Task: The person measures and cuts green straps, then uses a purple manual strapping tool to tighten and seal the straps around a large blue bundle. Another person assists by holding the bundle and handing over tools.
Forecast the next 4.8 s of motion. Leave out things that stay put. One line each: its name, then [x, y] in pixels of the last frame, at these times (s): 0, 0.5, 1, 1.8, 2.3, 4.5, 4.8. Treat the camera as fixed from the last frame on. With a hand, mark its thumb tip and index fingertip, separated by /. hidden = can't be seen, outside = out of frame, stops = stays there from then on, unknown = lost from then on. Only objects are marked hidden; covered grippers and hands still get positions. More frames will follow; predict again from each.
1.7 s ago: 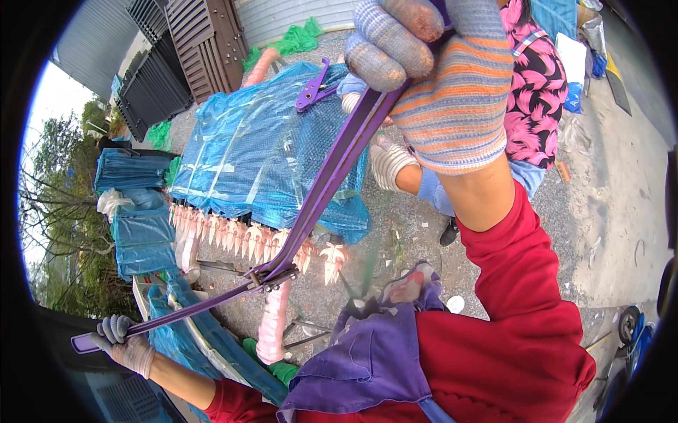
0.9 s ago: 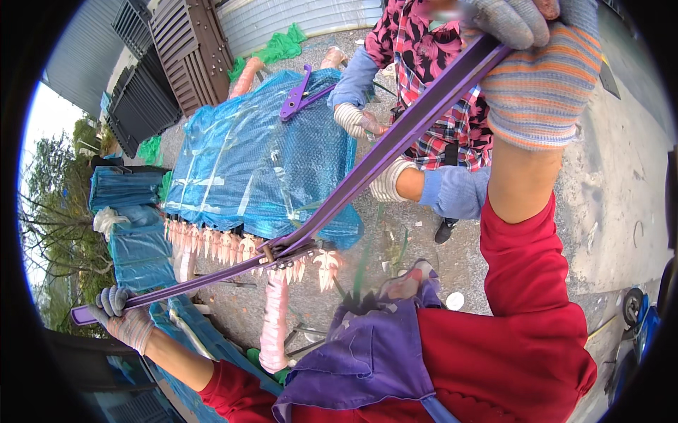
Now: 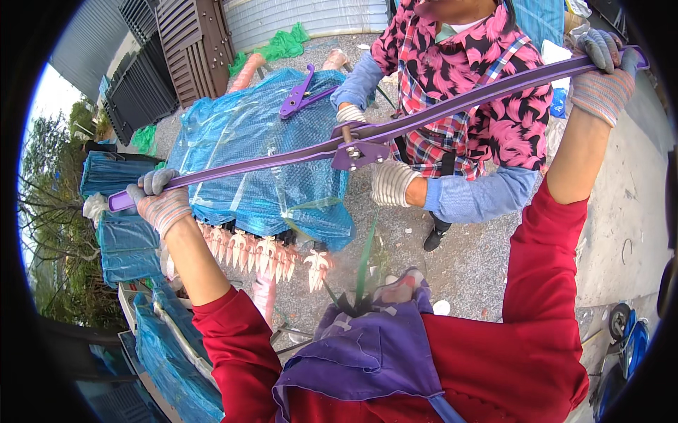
purple long-handled strap sealer: [355, 143] [369, 133] [500, 300] [327, 410] [369, 390] outside [390, 410]
left hand: [124, 185]/[140, 184] [130, 172]/[147, 178] unknown

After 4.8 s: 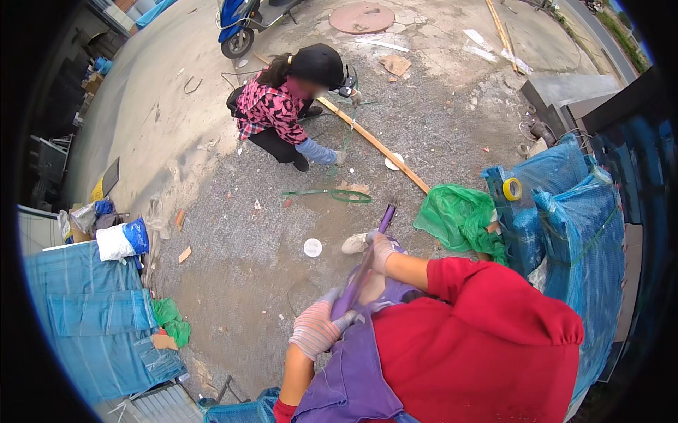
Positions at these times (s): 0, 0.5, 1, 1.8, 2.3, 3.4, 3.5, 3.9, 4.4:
purple long-handled strap sealer: [362, 270] [386, 226] [380, 169] [380, 162] [376, 157] [384, 152] [387, 146] [382, 152] [379, 150]
left hand: [356, 316]/[338, 292] [367, 297]/[354, 277] [383, 233]/[367, 215] [392, 201]/[381, 194] [393, 193]/[385, 187] [398, 191]/[388, 183] stops
right hand: [367, 236]/[362, 240] [387, 211]/[393, 203] [377, 174]/[377, 178] [378, 172]/[381, 167] [374, 166]/[376, 165] [381, 160]/[384, 155] [384, 157]/[386, 151] [379, 158]/[381, 156] [379, 158]/[380, 154]

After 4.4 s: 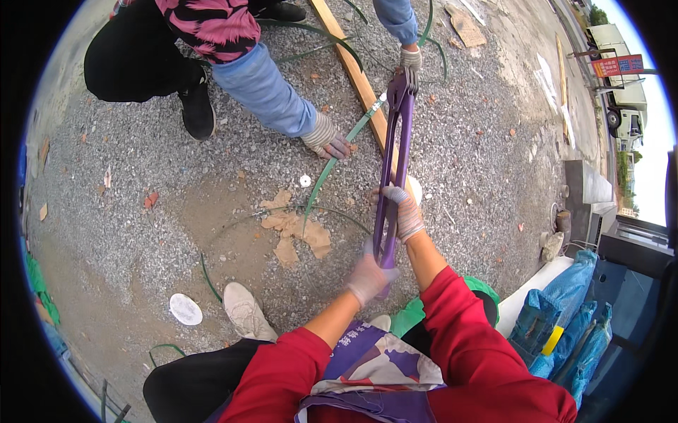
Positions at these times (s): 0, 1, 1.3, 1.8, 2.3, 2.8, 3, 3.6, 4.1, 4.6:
purple long-handled strap sealer: [394, 164] [421, 162] [396, 175] [411, 188] [457, 262] [435, 372] [519, 361] [582, 391] [539, 420] outside
green plastic strap: [314, 194] [314, 194] [314, 194] [314, 194] [322, 216] [278, 294] [208, 297] outside outside outside
left hand: [399, 270]/[378, 233] [407, 270]/[383, 235] [408, 268]/[385, 240] [414, 279]/[395, 253] [446, 349]/[402, 327] unknown
right hand: [388, 190]/[390, 171] [412, 188]/[406, 171] [392, 188]/[390, 177] [408, 199]/[401, 199] [483, 248]/[455, 238] [490, 327]/[462, 325] [562, 342]/[534, 338] [612, 372]/[570, 382] [558, 402]/[547, 414] unknown

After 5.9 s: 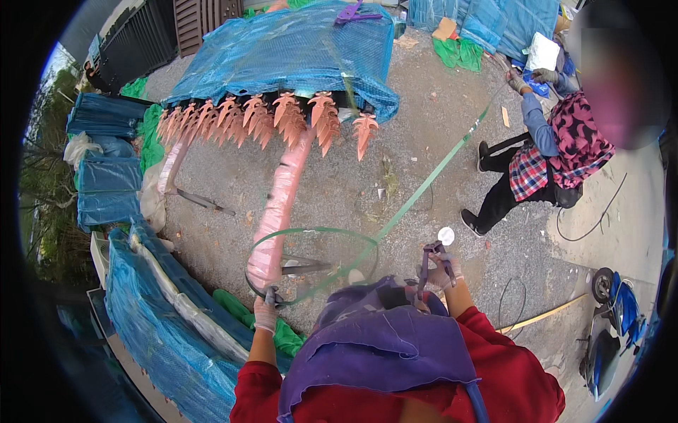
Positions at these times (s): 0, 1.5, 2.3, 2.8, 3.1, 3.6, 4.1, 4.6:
purple long-handled strap sealer: [435, 264] [354, 30] [275, 46] [279, 57] stops
green plastic strap: [379, 237] [375, 170] [360, 178] [355, 179] [343, 191] [322, 223] [292, 201] [257, 189]
left hand: [271, 289]/[275, 289] [354, 195]/[354, 197] [308, 154]/[310, 155] [339, 206]/[340, 206] [329, 222]/[332, 231] [282, 283]/[283, 281] [225, 268]/[235, 263] [189, 248]/[210, 242]
right hand: [440, 258]/[437, 252] [371, 46]/[361, 49] [272, 48]/[270, 49] [304, 54]/[300, 59] [406, 77]/[403, 80] [395, 173]/[394, 176] [368, 184]/[370, 189] [291, 195]/[276, 188]

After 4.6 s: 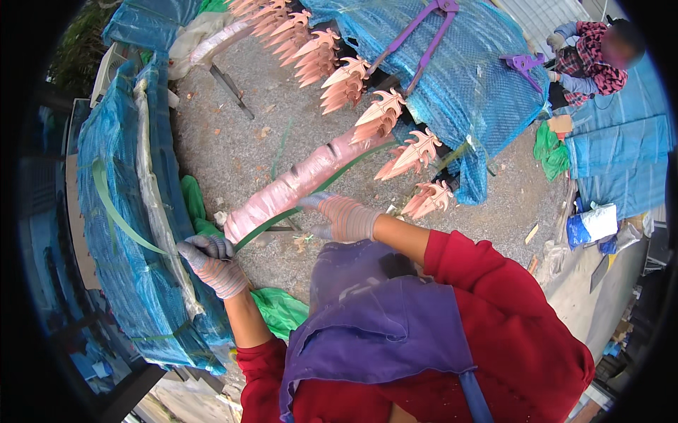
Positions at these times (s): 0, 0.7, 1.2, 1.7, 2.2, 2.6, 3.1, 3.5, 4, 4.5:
green plastic strap: [286, 214] [512, 68] [452, 64] [405, 67] [423, 99] [430, 102] [445, 149] [467, 124] [462, 109] [452, 98]
left hand: [177, 246]/[204, 248] [252, 100]/[272, 121] [317, 111]/[318, 127] [324, 139]/[320, 148] [343, 171]/[333, 166] [360, 182]/[358, 165] [359, 184]/[355, 178] [356, 179]/[354, 175] [359, 168]/[358, 164] [414, 108]/[412, 104]
right hand: [317, 230]/[307, 203] [355, 171]/[354, 149] [531, 82]/[511, 58] [524, 66]/[503, 56] [496, 52]/[482, 42] [436, 89]/[429, 83] [439, 139]/[436, 134] [441, 113]/[440, 107] [423, 127]/[423, 121] [423, 121]/[422, 119]

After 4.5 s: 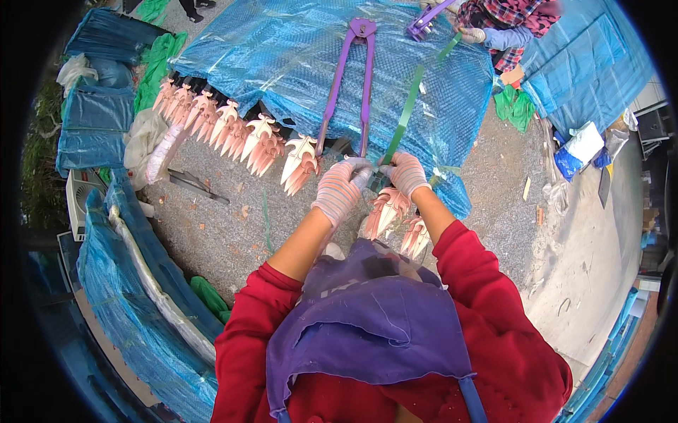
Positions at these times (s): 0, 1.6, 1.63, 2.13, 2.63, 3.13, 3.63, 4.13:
green plastic strap: [400, 132] [415, 99] [423, 87] [402, 86] [381, 78] [394, 77] [414, 76] [400, 84]
left hand: [369, 173]/[366, 165] [422, 95]/[421, 88] [425, 92]/[421, 83] [343, 110]/[336, 103] [372, 144]/[356, 125] [381, 136]/[370, 117] [395, 130]/[386, 130] [385, 126]/[383, 129]
right hand: [382, 169]/[381, 165] [404, 146]/[404, 147] [405, 147]/[405, 147] [410, 149]/[408, 148] stops

